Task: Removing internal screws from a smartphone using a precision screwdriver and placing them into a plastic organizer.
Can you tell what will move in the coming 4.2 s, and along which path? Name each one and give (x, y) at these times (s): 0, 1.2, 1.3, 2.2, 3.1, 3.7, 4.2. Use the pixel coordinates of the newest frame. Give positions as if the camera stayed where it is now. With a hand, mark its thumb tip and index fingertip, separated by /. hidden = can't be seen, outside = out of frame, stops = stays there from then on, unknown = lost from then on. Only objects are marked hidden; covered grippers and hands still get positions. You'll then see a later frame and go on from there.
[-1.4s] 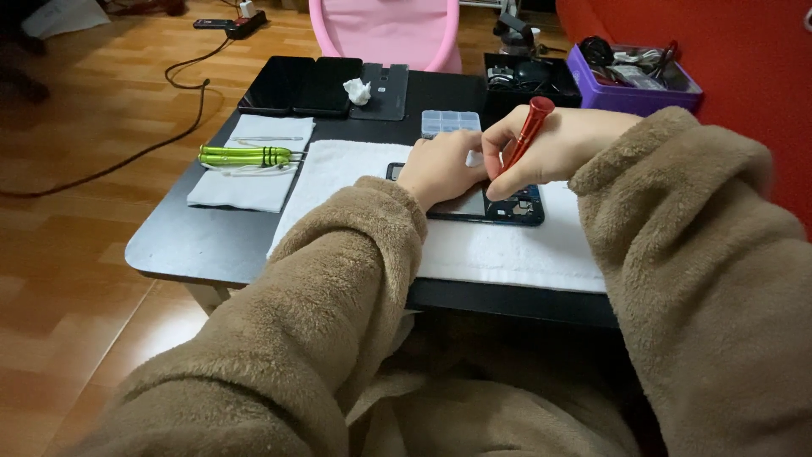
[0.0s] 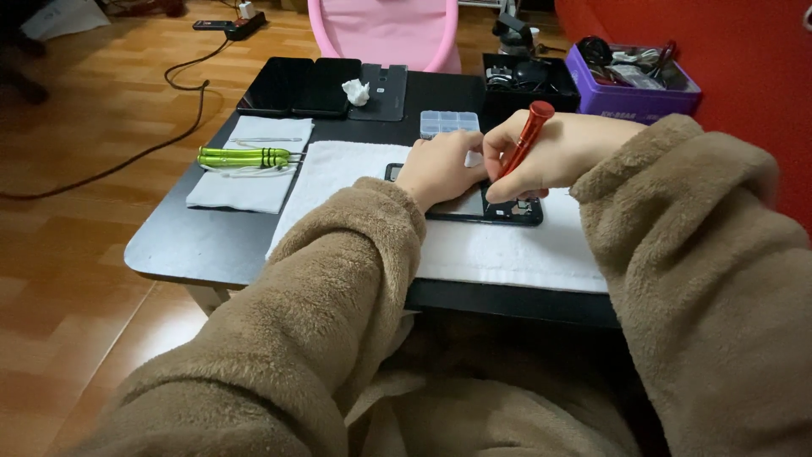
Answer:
red precision screwdriver: (523, 145) (534, 138) (535, 141) (572, 147) (580, 149) stops
left hand: (499, 166)/(488, 158) (500, 164)/(491, 160) (502, 165)/(492, 159) (491, 206)/(490, 208) (482, 201)/(481, 200) (482, 201)/(477, 205) (479, 198)/(471, 208)
right hand: (492, 207)/(501, 193) (491, 196)/(516, 193) (490, 204)/(512, 195) (538, 185)/(530, 172) (541, 185)/(536, 173) stops

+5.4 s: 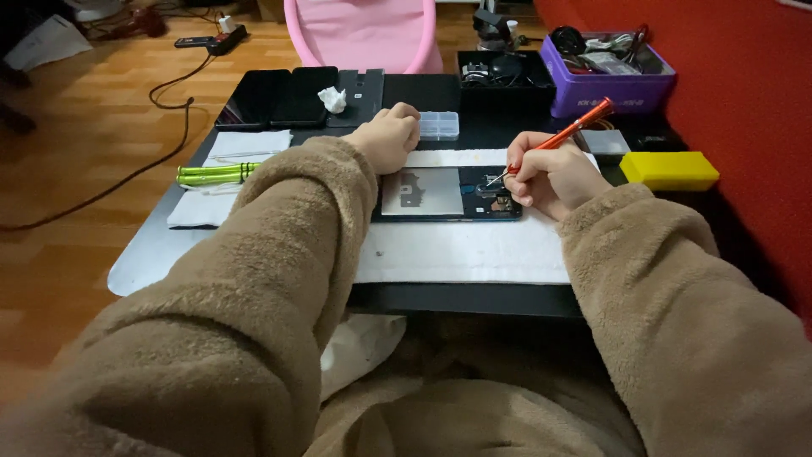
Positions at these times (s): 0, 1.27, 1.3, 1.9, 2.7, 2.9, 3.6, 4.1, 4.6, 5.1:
left hand: (406, 149)/(408, 149) (399, 150)/(408, 149) (399, 150)/(408, 149) (396, 152)/(400, 154) (396, 155)/(405, 142) (389, 150)/(403, 144) (394, 131)/(410, 123) (402, 121)/(413, 122) (404, 127)/(415, 127) (416, 124)/(424, 114)

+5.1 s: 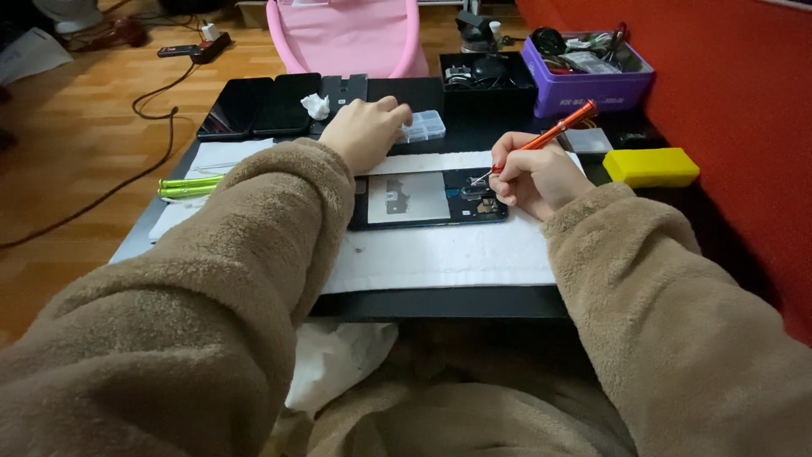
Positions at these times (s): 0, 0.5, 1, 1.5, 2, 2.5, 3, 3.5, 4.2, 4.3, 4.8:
red precision screwdriver: (538, 141) (538, 141) (537, 141) (530, 140) (510, 126) (514, 145) (497, 143) (489, 141) (507, 145) (506, 144) (501, 141)
left hand: (399, 129)/(407, 118) (398, 134)/(404, 130) (397, 134)/(402, 133) (394, 135)/(403, 133) (393, 134)/(408, 134) (414, 138)/(418, 138) (454, 170)/(456, 167) stops
right hand: (502, 177)/(492, 165) (501, 176)/(490, 165) (502, 176)/(493, 165) (495, 170)/(484, 156) (468, 153)/(483, 161) (473, 182)/(493, 184) (460, 186)/(483, 193) (470, 198)/(474, 200) (471, 192)/(496, 191) (470, 198)/(488, 191) (470, 185)/(481, 192)

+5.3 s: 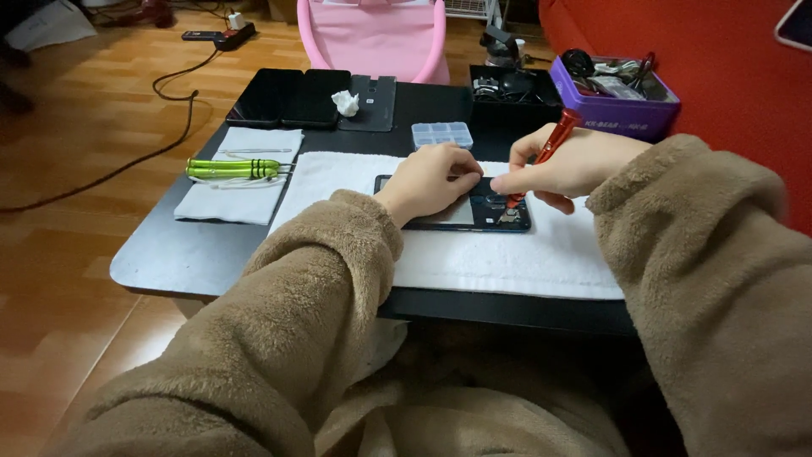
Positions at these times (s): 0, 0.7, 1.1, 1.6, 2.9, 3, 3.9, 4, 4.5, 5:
left hand: (476, 176)/(480, 172) (496, 193)/(487, 177) (498, 194)/(488, 176) (496, 195)/(486, 175) (501, 207)/(503, 196) (501, 209)/(507, 207) (495, 205)/(506, 213) stops
right hand: (496, 193)/(522, 199) (527, 208)/(513, 206) (498, 184)/(508, 206) (505, 199)/(527, 204) (496, 196)/(524, 196) (501, 204)/(533, 203) (483, 188)/(506, 217) (488, 180)/(505, 215) (504, 220)/(516, 207) (524, 211)/(510, 213)

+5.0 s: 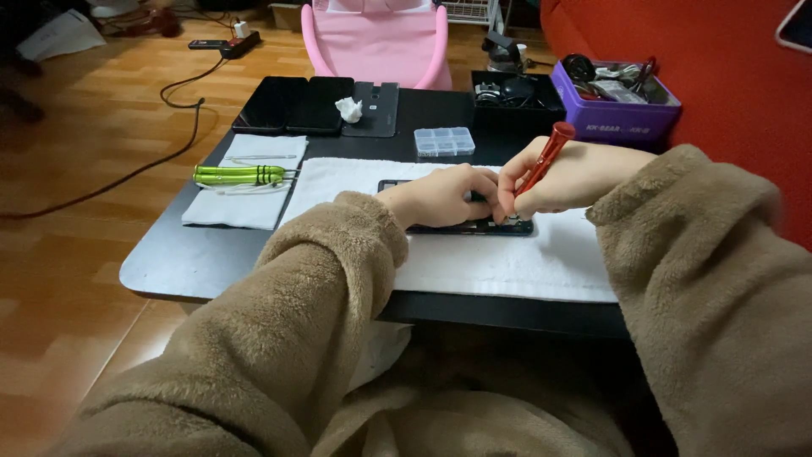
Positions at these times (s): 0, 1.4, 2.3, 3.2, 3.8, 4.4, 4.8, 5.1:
left hand: (494, 212)/(506, 220) (497, 233)/(510, 222) (499, 232)/(510, 222) (494, 232)/(504, 209) stops
right hand: (525, 214)/(511, 216) (526, 215)/(510, 221) (516, 219)/(510, 213) (501, 191)/(526, 201) (530, 217)/(514, 225) (496, 198)/(508, 213) (510, 222)/(527, 215) (523, 217)/(515, 213)

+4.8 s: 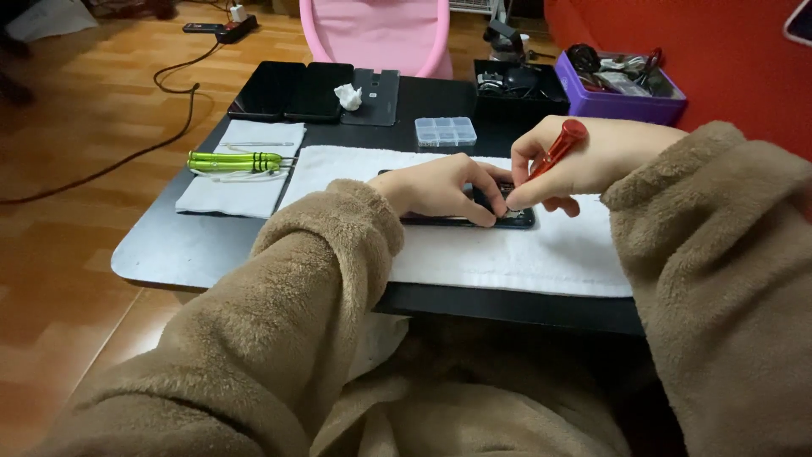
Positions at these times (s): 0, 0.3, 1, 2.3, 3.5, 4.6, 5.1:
red precision screwdriver: (543, 165) (539, 166) (539, 153) (542, 167) (546, 158) (571, 135) (595, 164)
right hand: (512, 214)/(530, 207) (526, 209)/(517, 205) (505, 182)/(517, 207) (530, 207)/(515, 213) (512, 206)/(534, 204) (549, 170)/(534, 170) (556, 160)/(548, 152)

